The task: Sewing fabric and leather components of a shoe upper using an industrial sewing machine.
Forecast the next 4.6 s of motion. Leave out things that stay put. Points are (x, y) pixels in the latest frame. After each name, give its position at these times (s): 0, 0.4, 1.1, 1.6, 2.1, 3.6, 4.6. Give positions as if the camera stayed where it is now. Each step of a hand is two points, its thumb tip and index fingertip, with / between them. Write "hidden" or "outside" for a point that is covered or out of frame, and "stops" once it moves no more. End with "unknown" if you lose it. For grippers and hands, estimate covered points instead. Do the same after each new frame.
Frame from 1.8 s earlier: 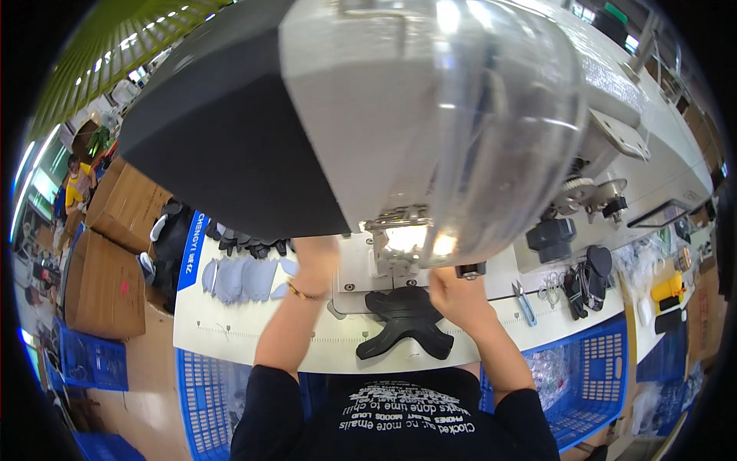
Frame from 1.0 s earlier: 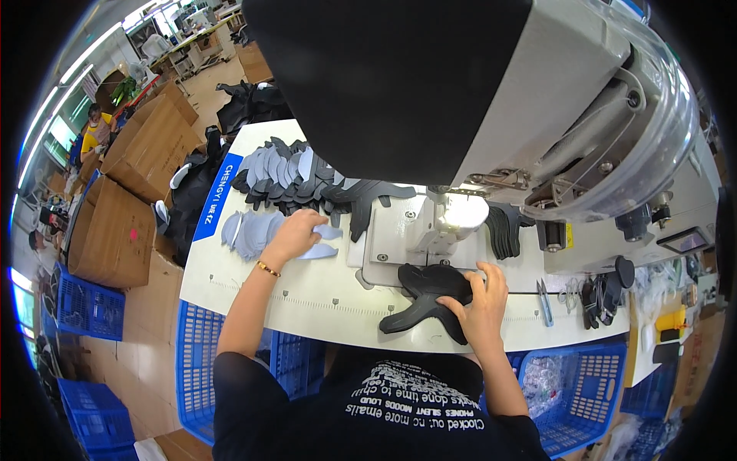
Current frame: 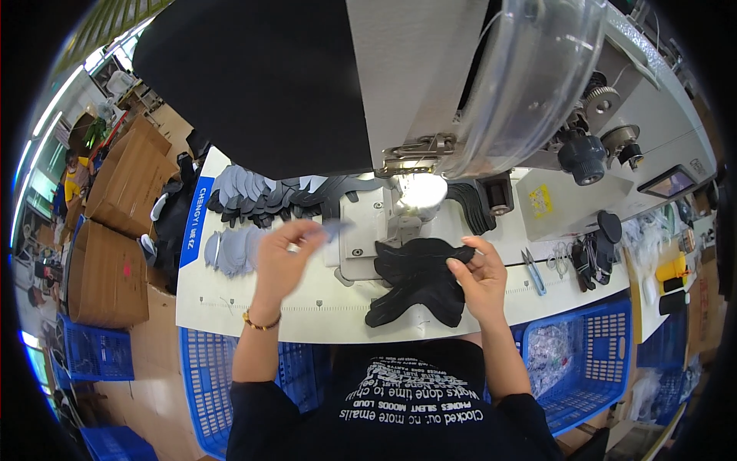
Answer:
black Y-shaped shoe upper piece: (424, 263) (398, 285) (400, 290) (398, 291) (402, 294) (373, 271) (413, 272)
gray crescent fabric piece: (333, 230) (399, 260) (401, 267) (399, 263) (398, 267) hidden hidden
left hand: (323, 239)/(320, 233) (391, 267)/(384, 246) (389, 273)/(388, 264) (382, 267)/(382, 261) (381, 270)/(383, 264) (377, 200)/(380, 185) (383, 219)/(385, 223)
right hand: (453, 264)/(461, 242) (425, 278)/(431, 265) (421, 271)/(426, 269) (423, 273)/(435, 265) (424, 271)/(435, 264) (418, 250)/(416, 226) (440, 215)/(444, 197)

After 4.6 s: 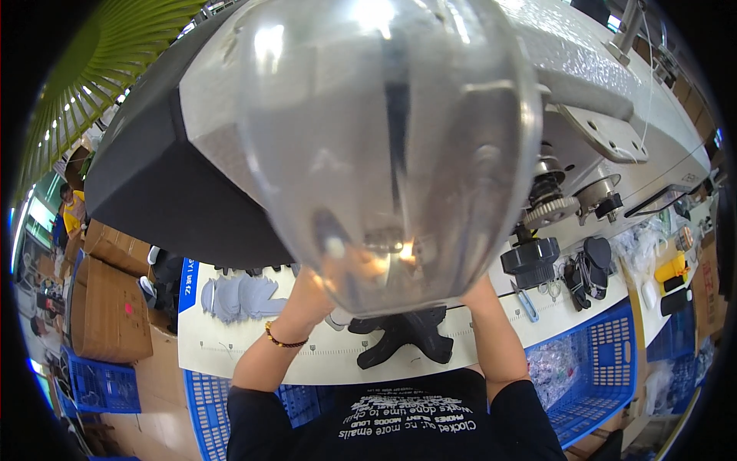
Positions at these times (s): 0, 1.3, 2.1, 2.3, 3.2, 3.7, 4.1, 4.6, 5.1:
black Y-shaped shoe upper piece: (397, 318) (395, 284) (388, 281) (387, 282) (385, 266) hidden hidden hidden hidden
left hand: (364, 270)/(367, 272) (375, 283)/(376, 308) (368, 255)/(373, 273) (368, 257)/(374, 275) (361, 250)/(367, 259) (352, 249)/(357, 244) (353, 246)/(360, 244) (350, 245)/(356, 246) (347, 224)/(336, 199)
right hand: (421, 262)/(424, 243) (415, 303)/(415, 288) (423, 284)/(417, 271) (428, 283)/(417, 272) (420, 278)/(415, 268) (423, 273)/(424, 262) (416, 275)/(420, 265) (410, 271)/(412, 264) (444, 269)/(435, 253)

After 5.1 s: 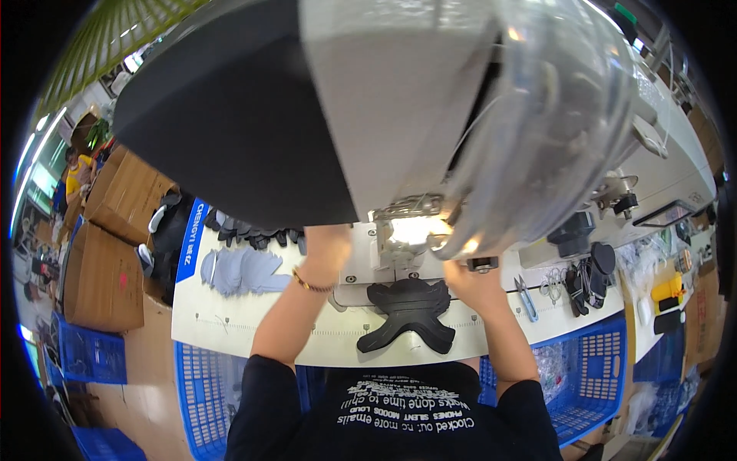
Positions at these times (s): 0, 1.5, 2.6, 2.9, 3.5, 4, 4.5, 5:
black Y-shaped shoe upper piece: (408, 312) (401, 306) (394, 316) (392, 319) (396, 320) (401, 306) (387, 311) (371, 315)
gray crescent fabric piece: (269, 282) (272, 282) (396, 301) (394, 301) (398, 300) (403, 278) hidden hidden
left hand: (359, 206)/(350, 180) (289, 281)/(287, 274) (381, 299)/(379, 284) (382, 301)/(380, 292) (376, 297)/(376, 294) (397, 282)/(390, 277) (362, 227)/(379, 215) (340, 212)/(384, 218)
right hand: (453, 258)/(446, 242) (434, 304)/(437, 286) (415, 305)/(414, 298) (416, 302)/(415, 296) (419, 302)/(435, 291) (414, 285)/(426, 280) (406, 281)/(413, 260) (415, 272)/(412, 256)

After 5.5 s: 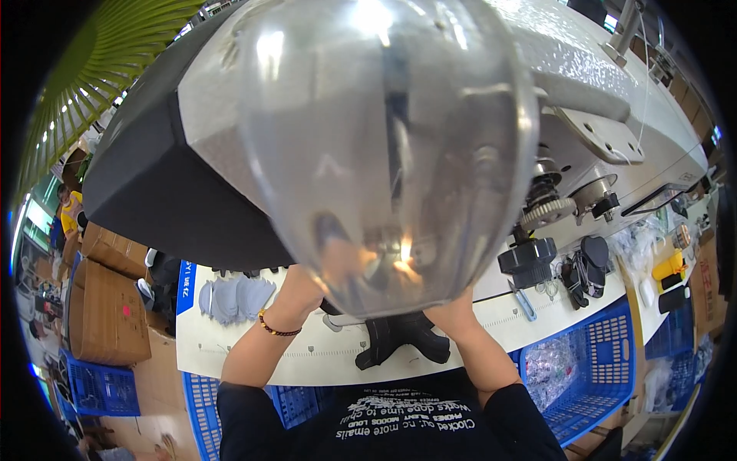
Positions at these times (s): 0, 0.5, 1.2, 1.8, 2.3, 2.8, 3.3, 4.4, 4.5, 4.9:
black Y-shaped shoe upper piece: (380, 323) (404, 307) (384, 273) (385, 285) (374, 284) (379, 284) (380, 277) hidden hidden hidden
left hand: (349, 259)/(357, 246) (373, 276)/(376, 290) (372, 286)/(378, 309) (369, 276)/(373, 300) (362, 257)/(370, 274) (366, 259)/(374, 276) (367, 261)/(372, 276) (330, 243)/(338, 251) (332, 238)/(342, 248) (335, 236)/(346, 243)
right hand: (406, 275)/(409, 259) (426, 238)/(428, 218) (408, 314)/(399, 300) (418, 301)/(407, 287) (406, 270)/(406, 253) (418, 282)/(408, 274) (422, 286)/(410, 273) (422, 256)/(421, 242) (426, 259)/(424, 245) (408, 286)/(406, 273)

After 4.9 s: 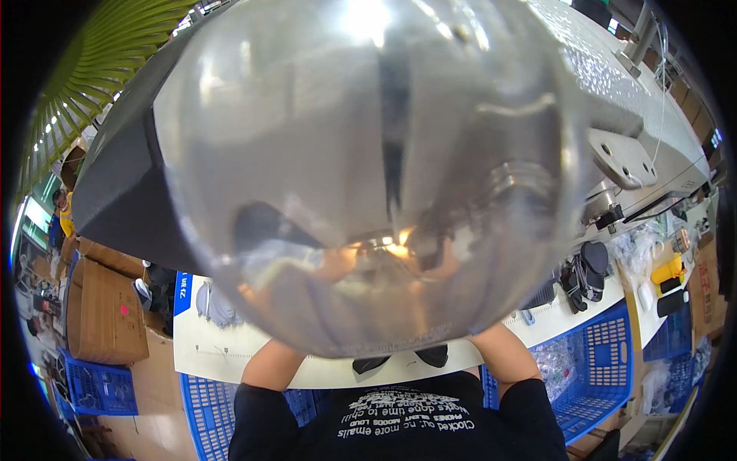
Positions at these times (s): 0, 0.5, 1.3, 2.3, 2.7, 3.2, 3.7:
black Y-shaped shoe upper piece: (394, 336) (394, 336) (394, 336) (385, 334) (370, 355) stops
gray crescent fabric piece: (278, 300) (278, 300) (278, 300) (270, 304) (368, 342) (371, 336) (369, 332)
left hand: (333, 239)/(344, 246) (350, 255)/(359, 252) (281, 215)/(279, 200) (281, 301)/(273, 293) (359, 333)/(349, 321) (364, 330)/(365, 318) (364, 324)/(364, 317)
right hand: (407, 290)/(405, 278) (411, 282)/(397, 269) (472, 237)/(482, 222) (413, 323)/(421, 304) (405, 332)/(407, 315) (399, 323)/(401, 319) (396, 322)/(402, 320)

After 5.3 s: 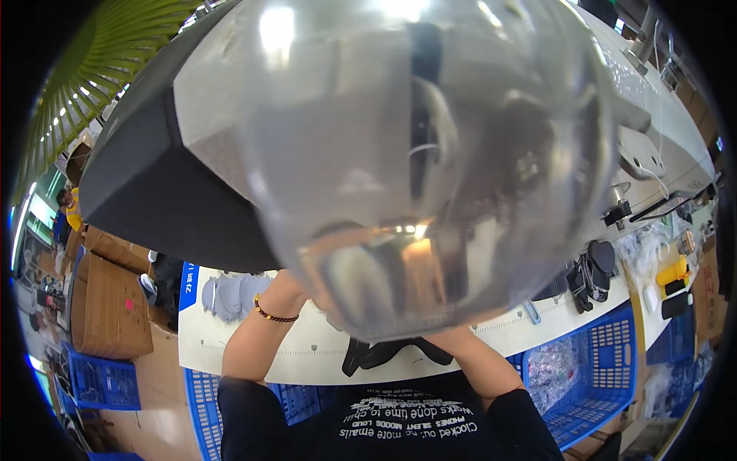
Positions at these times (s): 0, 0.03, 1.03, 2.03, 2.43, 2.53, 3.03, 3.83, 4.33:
black Y-shaped shoe upper piece: (358, 346) (359, 346) (387, 316) (402, 266) (397, 278) (397, 279) (393, 283) (382, 286) hidden
left hand: (347, 261)/(371, 231) (349, 262)/(371, 232) (360, 255)/(362, 235) (379, 285)/(386, 304) (379, 286)/(381, 306) (379, 286)/(380, 307) (375, 263)/(377, 285) (371, 256)/(378, 273) (360, 244)/(366, 256)
right hand: (406, 298)/(401, 281) (405, 298)/(400, 281) (417, 277)/(416, 258) (415, 312)/(403, 297) (414, 320)/(407, 303) (412, 314)/(414, 299) (421, 288)/(413, 278) (427, 286)/(416, 275) (427, 277)/(417, 266)

